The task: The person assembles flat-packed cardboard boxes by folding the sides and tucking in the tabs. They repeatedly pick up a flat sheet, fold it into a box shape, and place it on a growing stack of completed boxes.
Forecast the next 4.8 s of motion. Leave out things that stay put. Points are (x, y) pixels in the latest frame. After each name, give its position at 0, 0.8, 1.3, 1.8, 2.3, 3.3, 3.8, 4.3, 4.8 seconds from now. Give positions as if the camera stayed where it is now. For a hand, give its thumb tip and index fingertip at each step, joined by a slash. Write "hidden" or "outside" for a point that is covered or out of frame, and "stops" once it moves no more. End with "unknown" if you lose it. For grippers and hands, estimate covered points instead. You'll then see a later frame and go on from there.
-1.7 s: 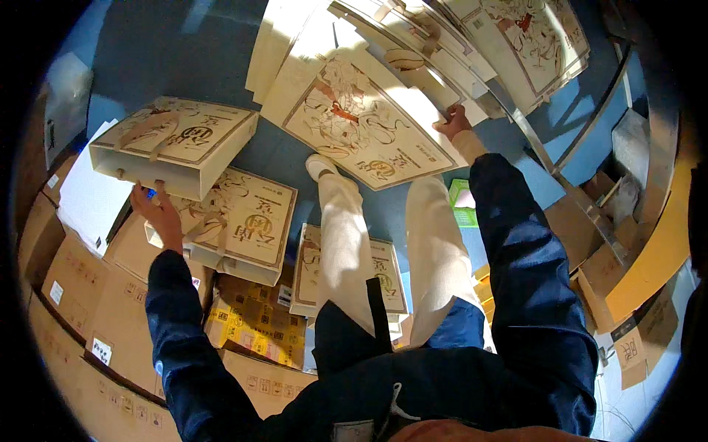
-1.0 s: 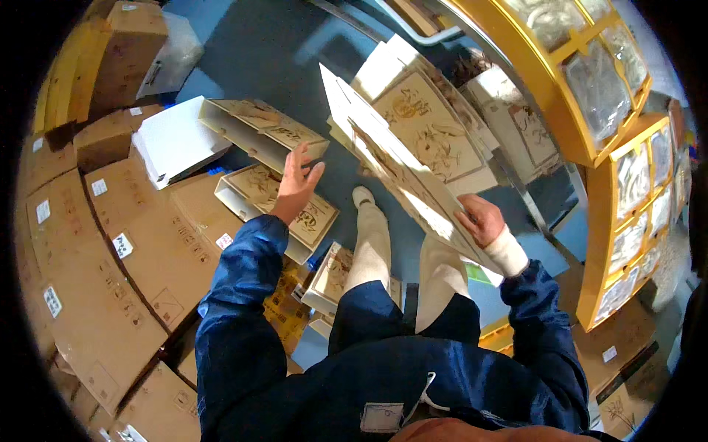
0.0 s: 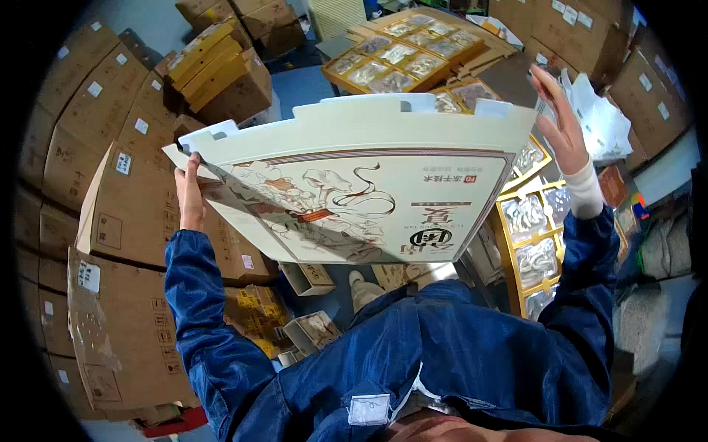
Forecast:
cream printed gift box with ribbon handles: (354, 188) (358, 207) (351, 208) (341, 225) (335, 241) (344, 247) stops
left hand: (200, 151)/(204, 159) (225, 212)/(246, 198) (225, 225)/(233, 217) (250, 241)/(251, 230) (208, 221)/(231, 219) (256, 220)/(249, 212) (244, 217)/(239, 212) (248, 223)/(251, 214) (263, 233)/(264, 229)
right hand: (531, 123)/(526, 81) (462, 141)/(452, 134) (446, 145)/(459, 118) (442, 121)/(441, 106) (407, 138)/(399, 127) (394, 159)/(390, 147) (398, 162)/(393, 156) (386, 159)/(373, 145) (390, 177)/(383, 169)

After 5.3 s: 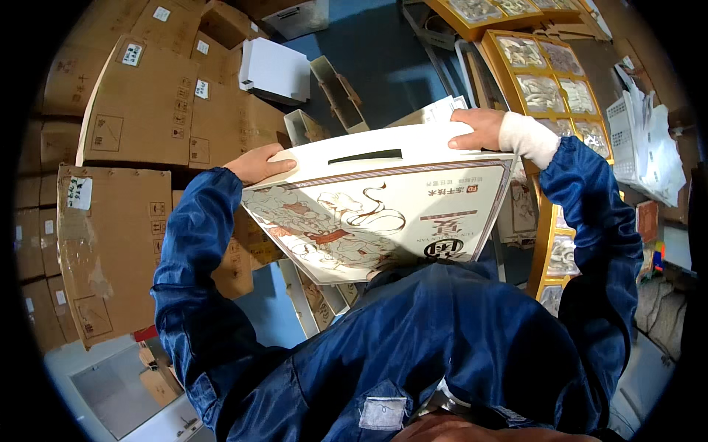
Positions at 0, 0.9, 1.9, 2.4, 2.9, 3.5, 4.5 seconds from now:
cream printed gift box with ribbon handles: (378, 210) (375, 214) (338, 117) (345, 125) (359, 19) (360, 43) (368, 64)
left hand: (293, 162)/(285, 163) (302, 166)/(294, 160) (189, 185)/(185, 153) (212, 165)/(222, 148) (303, 156)/(308, 151) (368, 222)/(368, 220) (346, 214)/(349, 215)
right hand: (453, 144)/(456, 130) (435, 150)/(434, 134) (483, 117)/(468, 98) (514, 154)/(505, 125) (423, 16)/(426, 4) (378, 57)/(382, 53) (426, 136)/(427, 130)

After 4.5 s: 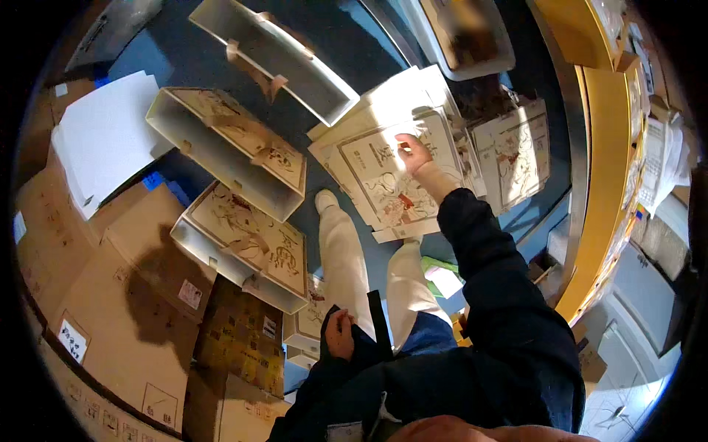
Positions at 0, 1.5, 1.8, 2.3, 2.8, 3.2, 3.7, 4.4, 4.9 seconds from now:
cream printed gift box with ribbon handles: (387, 171) (428, 221) (538, 275) (603, 313) (604, 330) (540, 361) (389, 407) outside (364, 404)
left hand: (346, 318)/(347, 313) (366, 323)/(364, 318) (388, 310)/(382, 301) (295, 392)/(290, 347) (303, 424)/(300, 369) outside unknown
right hand: (396, 149)/(394, 138) (470, 230)/(466, 225) (577, 324)/(580, 308) (622, 355)/(637, 332) (625, 341)/(643, 318) (619, 290)/(618, 281) (563, 296)/(579, 258) (573, 434)/(576, 430) (514, 441)/outside

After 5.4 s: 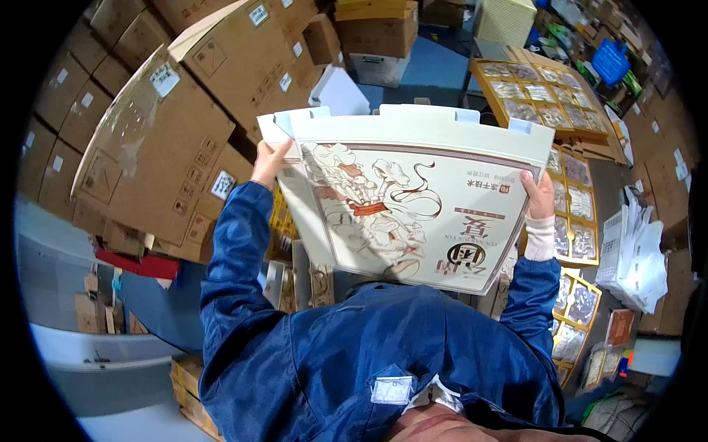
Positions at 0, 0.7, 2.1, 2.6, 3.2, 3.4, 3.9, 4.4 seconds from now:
left hand: (288, 138)/(280, 138) (280, 123)/(310, 124) (298, 149)/(306, 138) (314, 162)/(321, 140) (326, 155)/(324, 144) (323, 166)/(322, 147) (328, 143)/(329, 152) (340, 170)/(343, 156)
right hand: (524, 173)/(522, 161) (532, 180)/(530, 167) (520, 185)/(519, 168) (506, 189)/(505, 158) (498, 179)/(490, 172) (491, 193)/(491, 173) (492, 174)/(483, 180) (481, 203)/(485, 184)

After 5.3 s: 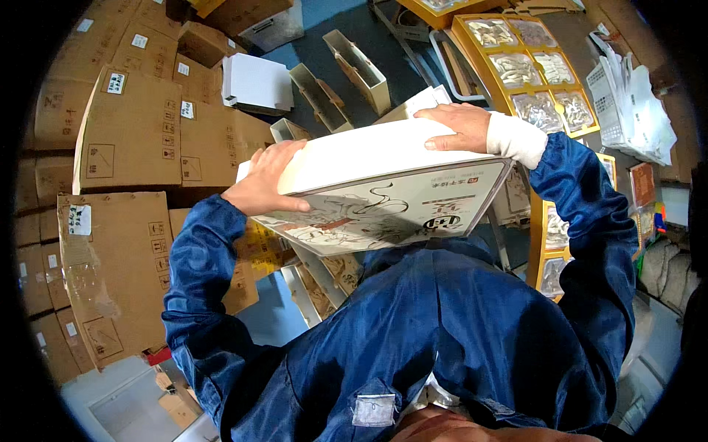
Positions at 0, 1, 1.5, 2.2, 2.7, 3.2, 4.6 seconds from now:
cream printed gift box with ribbon handles: (376, 193) (354, 118) (378, 145) (392, 177) (371, 173) (399, 185) (341, 221)
cream printed gift box with ribbon handles: hidden hidden (334, 177) (334, 177) (334, 177) (334, 177) (409, 147)
left hand: (306, 203)/(303, 145) (250, 195)/(244, 180) (346, 170)/(362, 164) (356, 196)/(362, 194) (346, 198)/(350, 190) (401, 208)/(394, 201) (317, 239)/(311, 234)
right hand: (430, 145)/(424, 116) (465, 126)/(447, 97) (400, 180)/(406, 175) (397, 240)/(387, 235) (474, 194)/(475, 156) (450, 205)/(456, 199) (464, 196)/(466, 190)

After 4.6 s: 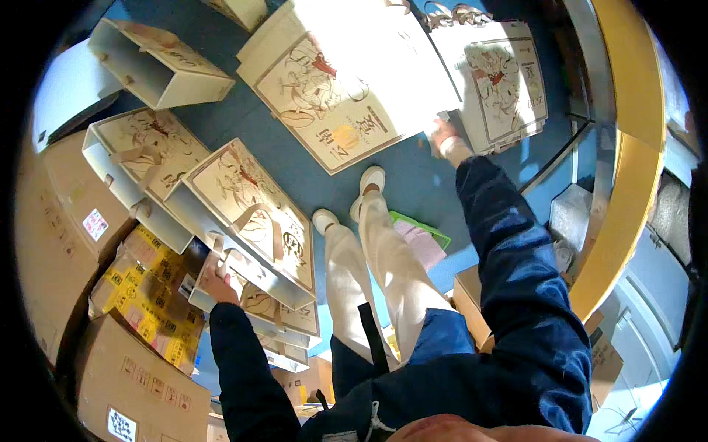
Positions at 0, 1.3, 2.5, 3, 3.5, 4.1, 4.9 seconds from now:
left hand: (224, 271)/(213, 265) (322, 295)/(306, 281) unknown
right hand: (432, 131)/(433, 120) (435, 184)/(433, 169) unknown

